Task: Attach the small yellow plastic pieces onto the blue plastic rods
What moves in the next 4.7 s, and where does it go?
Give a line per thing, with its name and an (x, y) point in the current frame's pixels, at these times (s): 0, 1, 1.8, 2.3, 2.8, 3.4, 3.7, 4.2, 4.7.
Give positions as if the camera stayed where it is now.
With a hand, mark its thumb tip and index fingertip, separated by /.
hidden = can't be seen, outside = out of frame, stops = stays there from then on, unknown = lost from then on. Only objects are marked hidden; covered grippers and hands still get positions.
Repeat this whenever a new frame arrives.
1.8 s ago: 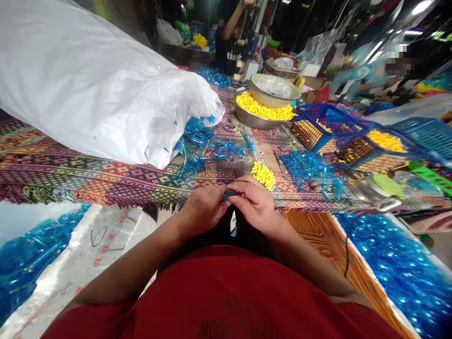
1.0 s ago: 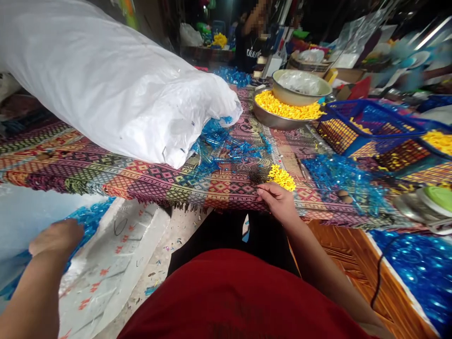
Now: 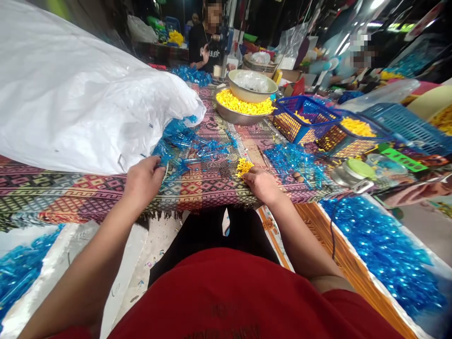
blue plastic rod: hidden (216, 202) (201, 189) (203, 187) (203, 183) (206, 177) (212, 181) (214, 185) (214, 187)
small yellow plastic piece: hidden (217, 190) (200, 178) (202, 177) (203, 177) (208, 178) (212, 182) (214, 189) (215, 191)
left hand: (165, 169)/(165, 166) (225, 200)/(223, 193) (204, 178)/(203, 184) (205, 179)/(205, 184) (205, 180)/(205, 183) (208, 180)/(211, 184) (210, 183)/(213, 187) (212, 190)/(213, 196) (217, 195)/(216, 202)
right hand: (245, 179)/(245, 183) (224, 189)/(221, 195) (248, 171)/(247, 175) (232, 174)/(232, 178) (224, 178)/(225, 182) (221, 176)/(220, 177) (218, 183)/(216, 181) (220, 186)/(214, 187) (224, 191)/(216, 188)

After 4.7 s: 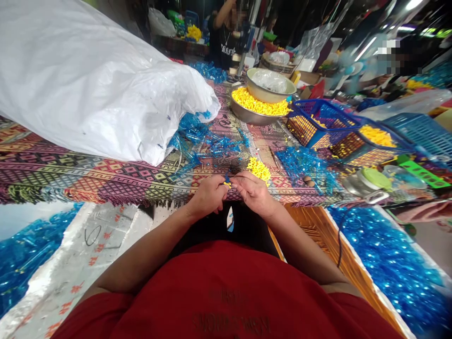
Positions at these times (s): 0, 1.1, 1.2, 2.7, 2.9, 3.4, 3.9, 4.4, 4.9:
blue plastic rod: (227, 181) (228, 179) (228, 178) (183, 187) (180, 189) (198, 196) (200, 197) (187, 196) (208, 190)
translucent blue plastic half shell: hidden hidden hidden hidden hidden hidden (291, 156) (217, 172) (226, 182)
small yellow plastic piece: (227, 185) (228, 181) (228, 181) (183, 168) (180, 170) (201, 177) (204, 179) (188, 177) (211, 174)
right hand: (236, 185)/(228, 182) (238, 182)/(233, 177) (237, 183)/(230, 180) (211, 171)/(206, 170) (227, 163)/(222, 162) (289, 164)/(292, 162) (292, 159)/(291, 150) (220, 178)/(218, 176) (226, 175)/(225, 169)

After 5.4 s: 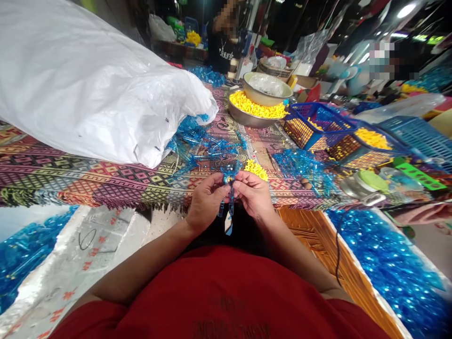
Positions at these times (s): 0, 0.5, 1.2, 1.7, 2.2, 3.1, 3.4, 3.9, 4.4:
translucent blue plastic half shell: (232, 190) (230, 192) (226, 191) (230, 189) (228, 184) (221, 183) stops
small yellow plastic piece: (229, 179) (232, 179) (229, 175) (230, 170) (231, 165) (224, 166) (223, 167) (223, 168) (224, 171)
left hand: (231, 186)/(232, 178) (231, 188)/(233, 180) (228, 184)/(227, 171) (230, 195)/(231, 202) (229, 192)/(230, 198) (221, 191)/(227, 185) (220, 191)/(224, 189) (218, 192)/(225, 198) (214, 186)/(217, 190)
right hand: (233, 184)/(234, 176) (235, 183)/(236, 179) (227, 183)/(228, 190) (232, 179)/(231, 183) (226, 182)/(226, 186) (219, 184)/(221, 183) (219, 184)/(220, 185) (219, 181)/(222, 189) (217, 185)/(223, 188)

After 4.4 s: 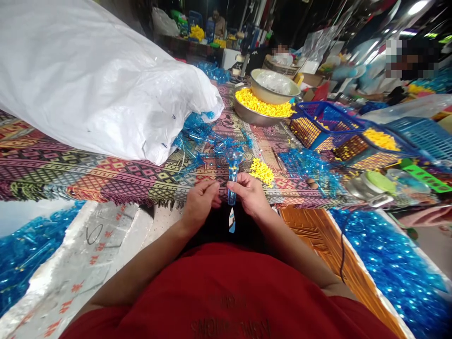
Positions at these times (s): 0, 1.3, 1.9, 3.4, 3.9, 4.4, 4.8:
blue plastic rod: (232, 183) (236, 186) (219, 208) (214, 199) (223, 193) (220, 195) (220, 195)
left hand: (223, 183)/(225, 187) (236, 196)/(237, 191) (228, 204)/(230, 212) (220, 190)/(221, 207) (220, 197)/(221, 193) (220, 200)/(212, 199) (215, 202)/(215, 195)
right hand: (227, 183)/(232, 186) (229, 206)/(229, 170) (243, 200)/(232, 181) (234, 199)/(225, 190) (231, 196)/(223, 181) (224, 196)/(219, 190) (226, 196)/(220, 188)

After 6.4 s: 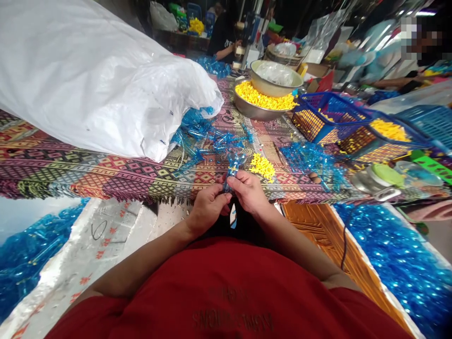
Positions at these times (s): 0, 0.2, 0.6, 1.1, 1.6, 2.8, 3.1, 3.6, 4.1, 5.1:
blue plastic rod: (230, 179) (223, 173) (211, 176) (217, 185) (239, 198) (207, 181) (208, 183) (201, 186) (206, 196) (212, 195)
left hand: (230, 195)/(230, 199) (229, 190)/(229, 186) (221, 178)/(220, 174) (226, 194)/(222, 185) (236, 209)/(236, 209) (217, 174)/(212, 171) (216, 176)/(211, 173) (206, 176)/(205, 177) (211, 185)/(213, 187) (217, 181)/(218, 183)
right hand: (228, 180)/(224, 183) (225, 184)/(222, 185) (217, 196)/(218, 200) (219, 208)/(221, 203) (219, 211)/(225, 187) (277, 171)/(275, 173) (271, 175)/(269, 177) (243, 180)/(241, 181) (244, 181)/(241, 182) (288, 169)/(288, 173)

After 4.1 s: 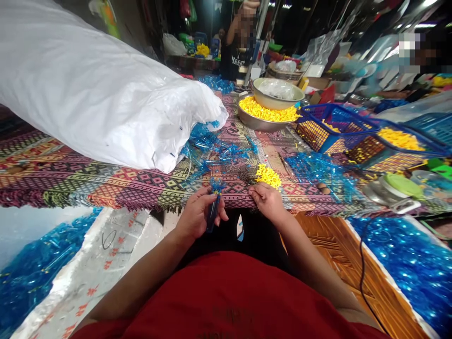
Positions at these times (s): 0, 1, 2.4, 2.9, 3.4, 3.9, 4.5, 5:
blue plastic rod: (213, 205) (219, 205) (221, 196) (223, 190) (226, 192) (242, 197) (234, 208) (234, 208)
left hand: (219, 195)/(220, 196) (225, 190)/(225, 193) (222, 190)/(225, 202) (224, 192)/(225, 196) (234, 200)/(233, 195) (244, 207)/(242, 210) (237, 219)/(235, 211) (232, 221)/(229, 222)
right hand: (251, 191)/(248, 192) (296, 179)/(296, 183) (231, 195)/(230, 203) (230, 196)/(231, 206) (285, 180)/(292, 189) (234, 204)/(236, 190) (225, 221)/(227, 190) (228, 219)/(224, 187)

